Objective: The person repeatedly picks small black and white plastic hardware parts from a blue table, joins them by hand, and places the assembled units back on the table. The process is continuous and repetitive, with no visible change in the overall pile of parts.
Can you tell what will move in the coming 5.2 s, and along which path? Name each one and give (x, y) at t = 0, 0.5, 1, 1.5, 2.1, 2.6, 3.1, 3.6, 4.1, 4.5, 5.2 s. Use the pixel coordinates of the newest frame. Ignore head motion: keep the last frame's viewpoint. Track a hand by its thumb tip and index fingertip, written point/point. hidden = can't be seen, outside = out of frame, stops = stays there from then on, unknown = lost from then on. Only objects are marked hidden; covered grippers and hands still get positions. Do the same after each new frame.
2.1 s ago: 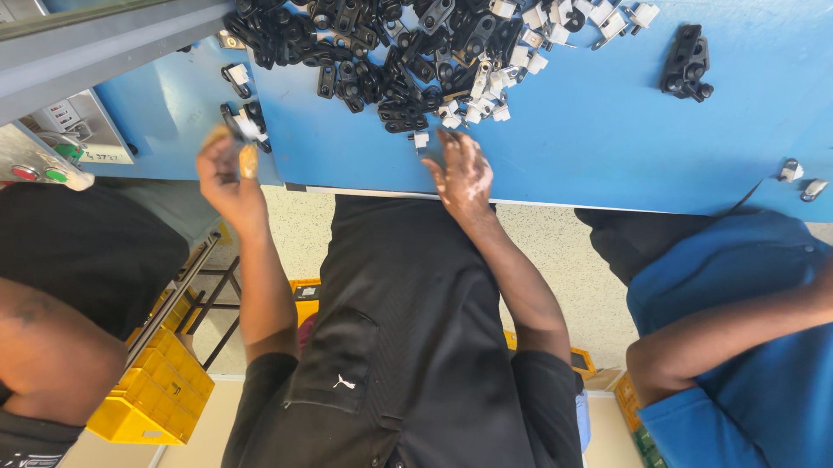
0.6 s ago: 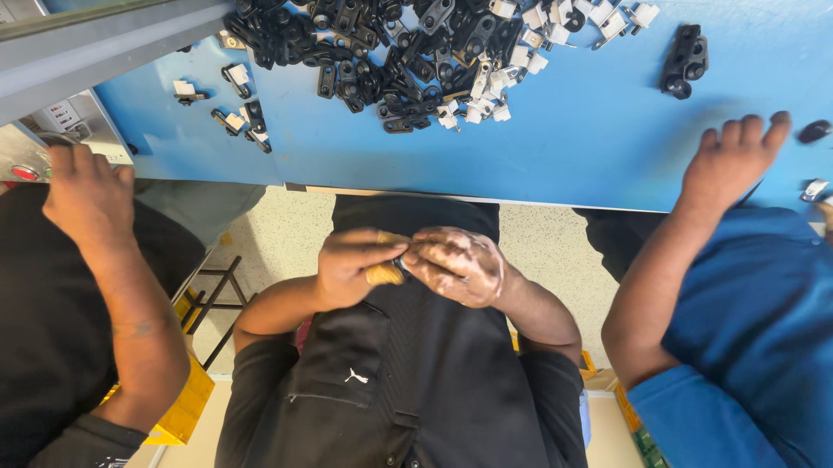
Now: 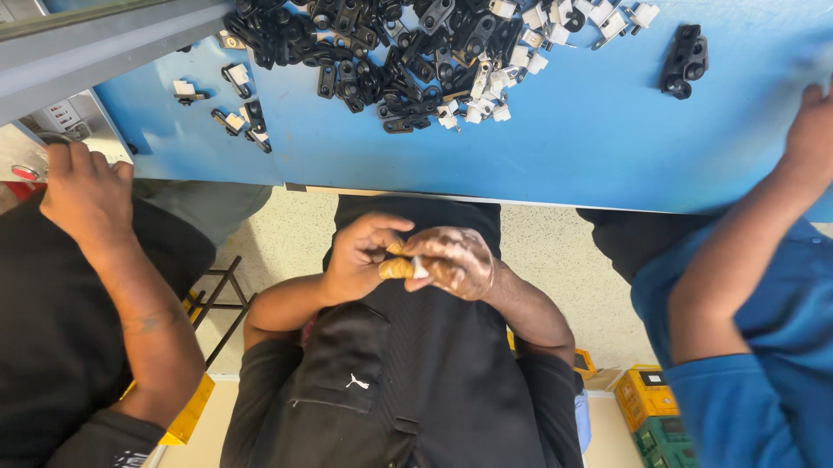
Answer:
white plastic clip with metal strip: (419, 269) (420, 284) (420, 300) (402, 308) (356, 209) (152, 63) stops
black plastic link: (406, 257) (416, 290) (407, 275) (395, 295) (344, 199) (159, 68) stops
white plastic clip with metal strip: (448, 120) (448, 120) (448, 120) (448, 120) (448, 120) (450, 120) (435, 206) (426, 221) (422, 241) (422, 252) (421, 276)
black plastic link: (397, 125) (397, 125) (397, 125) (397, 125) (397, 125) (396, 124) (411, 194) (416, 205) (411, 241) (412, 257) (409, 265)
left hand: (409, 277)/(405, 236) (401, 295)/(390, 279) (402, 299)/(389, 270) (388, 303)/(375, 292) (335, 211)/(328, 202) (399, 148)/(394, 123) (416, 205)/(420, 175) (397, 215)/(405, 198) (403, 239)/(418, 223) (410, 271)/(415, 244) (411, 285)/(406, 240)
right hand: (406, 283)/(423, 250) (418, 322)/(423, 295) (415, 287)/(414, 266) (395, 294)/(417, 302) (399, 223)/(407, 203) (449, 131)/(447, 118) (438, 215)/(440, 203) (424, 225)/(432, 219) (422, 241)/(432, 241) (424, 264)/(433, 265) (425, 268)/(430, 251)

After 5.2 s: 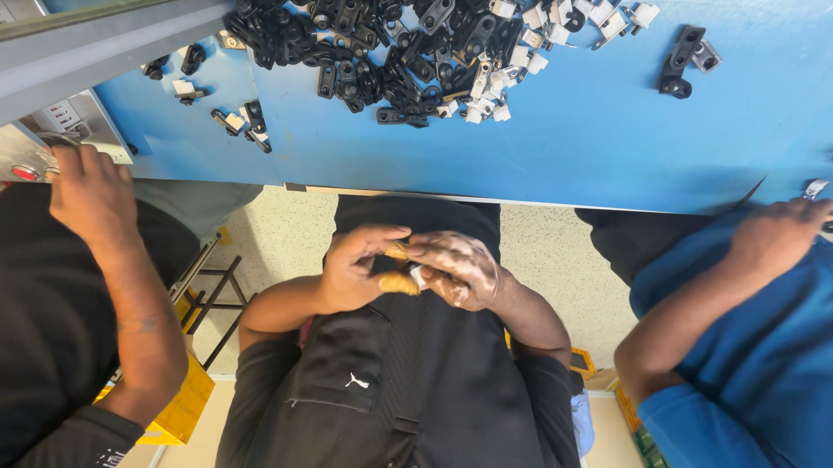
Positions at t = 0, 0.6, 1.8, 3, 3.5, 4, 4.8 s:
white plastic clip with metal strip: (419, 277) (453, 271) (407, 282) (387, 253) (251, 113) (213, 70) (213, 70)
black plastic link: (407, 266) (435, 263) (398, 266) (398, 239) (240, 114) (216, 59) (216, 59)
white plastic clip with metal strip: (500, 113) (500, 113) (500, 113) (500, 113) (500, 113) (480, 199) (414, 199)
black plastic link: (351, 99) (351, 99) (351, 99) (351, 99) (351, 99) (336, 126) (350, 245)
left hand: (410, 286)/(405, 241) (409, 294)/(389, 264) (394, 271)/(388, 260) (368, 254)/(377, 220) (260, 134)/(245, 119) (356, 136)/(332, 118) (329, 240)/(358, 233)
right hand: (424, 269)/(429, 252) (433, 283)/(452, 268) (410, 264)/(435, 277) (385, 244)/(399, 241) (488, 123)/(521, 104) (491, 197)/(487, 180) (405, 233)/(387, 198)

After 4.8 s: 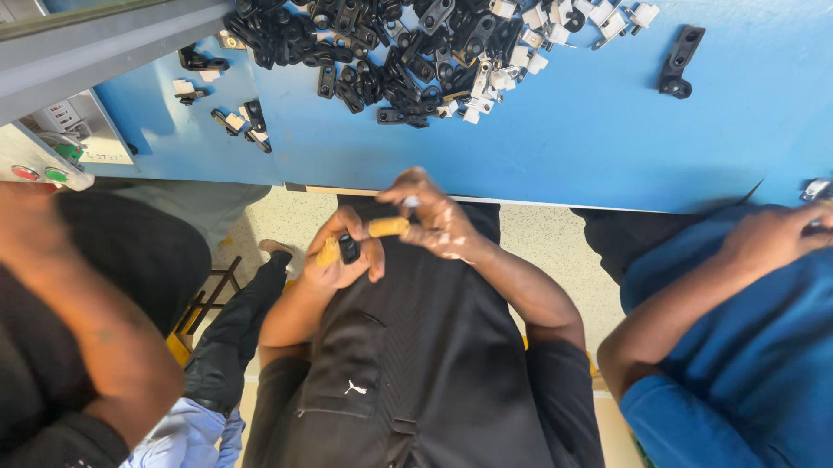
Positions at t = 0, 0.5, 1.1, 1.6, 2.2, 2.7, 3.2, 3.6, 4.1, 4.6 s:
white plastic clip with metal strip: (411, 203) hidden hidden hidden hidden hidden (458, 224) (427, 263) (426, 275) (425, 289)
black plastic link: (348, 248) (307, 339) (299, 346) hidden hidden hidden (389, 225) (414, 255) (412, 287) (422, 272)
left hand: (327, 243)/(356, 236) (159, 221)/(188, 208) (65, 140)/(87, 132) (79, 141)/(94, 131) (101, 143)/(108, 133) (377, 300)/(390, 286) (367, 220)/(382, 206) (407, 269)/(418, 243) (409, 299)/(419, 270) (408, 296)/(410, 255)
right hand: (404, 236)/(386, 202) (328, 299)/(310, 276) (300, 313)/(284, 298) (370, 335)/(361, 378) (386, 296)/(367, 289) (378, 285)/(363, 255) (448, 232)/(455, 218) (434, 254)/(442, 254) (430, 293)/(434, 293) (430, 281)/(437, 277)

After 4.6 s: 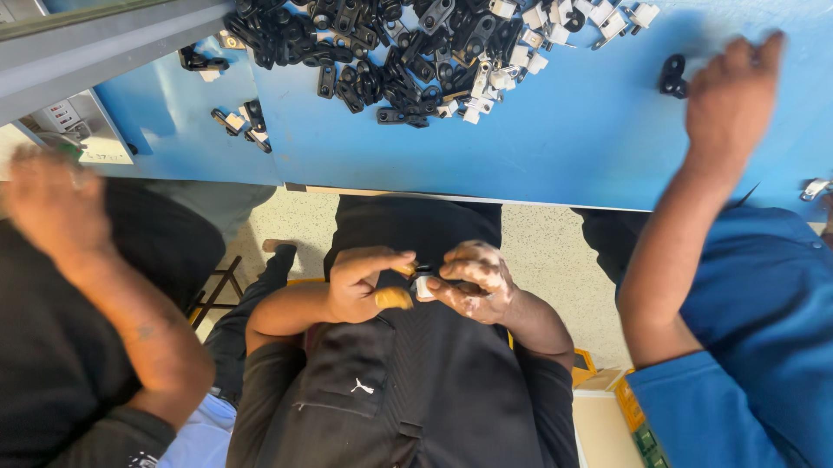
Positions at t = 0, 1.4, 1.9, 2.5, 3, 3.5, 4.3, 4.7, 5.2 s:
white plastic clip with metal strip: (424, 287) (433, 285) (423, 289) (356, 192) (239, 57) stops
black plastic link: (422, 270) (428, 271) (415, 273) (347, 183) (237, 69) stops
white plastic clip with metal strip: (471, 114) (471, 114) (471, 114) (471, 114) (471, 112) (447, 247) (439, 258) (434, 264) (464, 277)
black plastic link: (350, 97) (350, 97) (350, 97) (350, 97) (347, 93) (412, 190) (429, 268) (428, 253) (449, 269)
left hand: (408, 294)/(409, 253) (418, 281)/(417, 263) (409, 289)/(395, 269) (339, 190)/(326, 185) (356, 118)/(353, 105) (391, 186)/(409, 172) (425, 280)/(427, 254) (425, 272)/(420, 238) (434, 288)/(431, 254)
right hand: (429, 279)/(437, 275) (425, 283)/(451, 284) (414, 289)/(425, 270) (402, 215)/(404, 199) (463, 115)/(490, 106) (450, 256)/(441, 239) (438, 265)/(444, 266) (434, 267)/(449, 264) (451, 285)/(464, 269)

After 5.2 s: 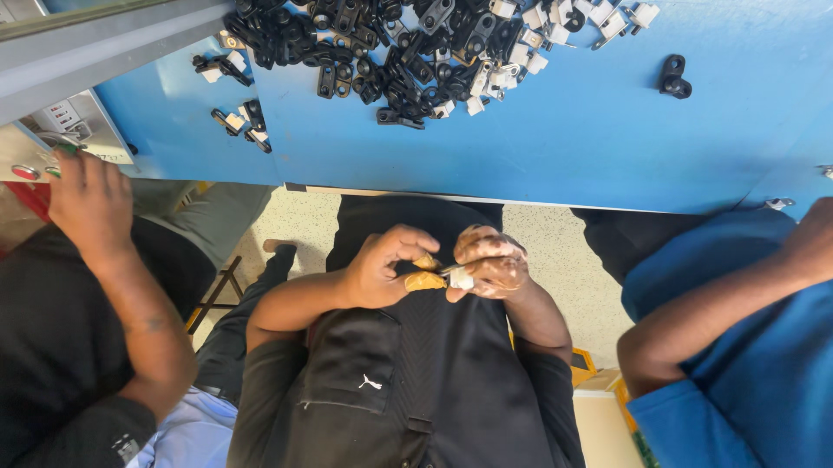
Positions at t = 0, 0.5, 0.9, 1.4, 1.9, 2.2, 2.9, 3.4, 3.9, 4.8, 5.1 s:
white plastic clip with metal strip: (461, 278) (453, 306) (432, 305) (409, 304) (388, 303) (381, 290) (462, 230) (266, 114) (251, 84) stops
black plastic link: (445, 270) (445, 283) (428, 287) (419, 276) (379, 286) (377, 271) (460, 215) (253, 113) (248, 93) stops
white plastic clip with metal strip: (475, 105) (475, 105) (475, 105) (475, 105) (475, 105) (475, 105) (475, 105) (475, 103) (463, 142) (492, 163) (492, 163)
black plastic link: hidden hidden hidden hidden hidden hidden hidden hidden (400, 126) (383, 145) (382, 145)
left hand: (430, 290)/(428, 256) (438, 297)/(436, 280) (427, 299)/(414, 287) (405, 302)/(396, 288) (368, 312)/(366, 275) (351, 289)/(349, 272) (449, 229)/(449, 204) (279, 128)/(257, 117) (410, 136)/(424, 125) (399, 144)/(389, 126) (400, 144)/(388, 123)
right hand: (447, 286)/(461, 270) (436, 311)/(449, 294) (432, 292)/(436, 281) (421, 284)/(435, 287) (384, 298)/(388, 290) (361, 305)/(385, 288) (441, 249)/(463, 223) (467, 130)/(475, 109) (455, 142)/(470, 131) (488, 163)/(494, 151) (485, 163)/(495, 153)

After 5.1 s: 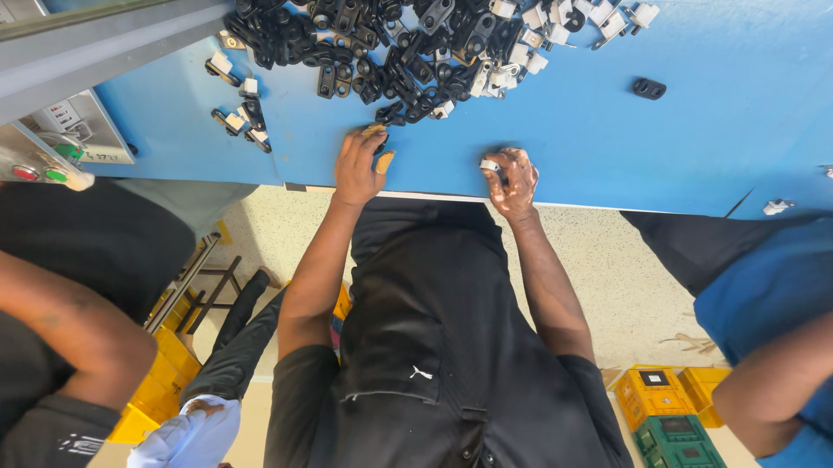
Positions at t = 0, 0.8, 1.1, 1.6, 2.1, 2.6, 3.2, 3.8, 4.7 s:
white plastic clip with metal strip: (489, 165) (494, 168) (494, 169) (496, 161) (475, 224) (464, 234) (447, 251) (473, 263) (441, 253)
black plastic link: (380, 147) (381, 147) (382, 148) (396, 179) (439, 218) (431, 252) (444, 237) (454, 257) (434, 237)
left hand: (397, 146)/(386, 125) (399, 145)/(386, 126) (397, 144)/(388, 126) (404, 180)/(398, 162) (430, 218)/(439, 200) (432, 239)/(440, 230) (434, 254)/(423, 215) (444, 262)/(434, 248) (419, 252)/(413, 229)
right hand: (482, 165)/(491, 155) (487, 167)/(497, 158) (487, 168)/(497, 159) (491, 163)/(501, 155) (472, 225)/(478, 211) (453, 249)/(449, 246) (446, 245)/(458, 244) (461, 264)/(472, 250) (438, 249)/(457, 247)

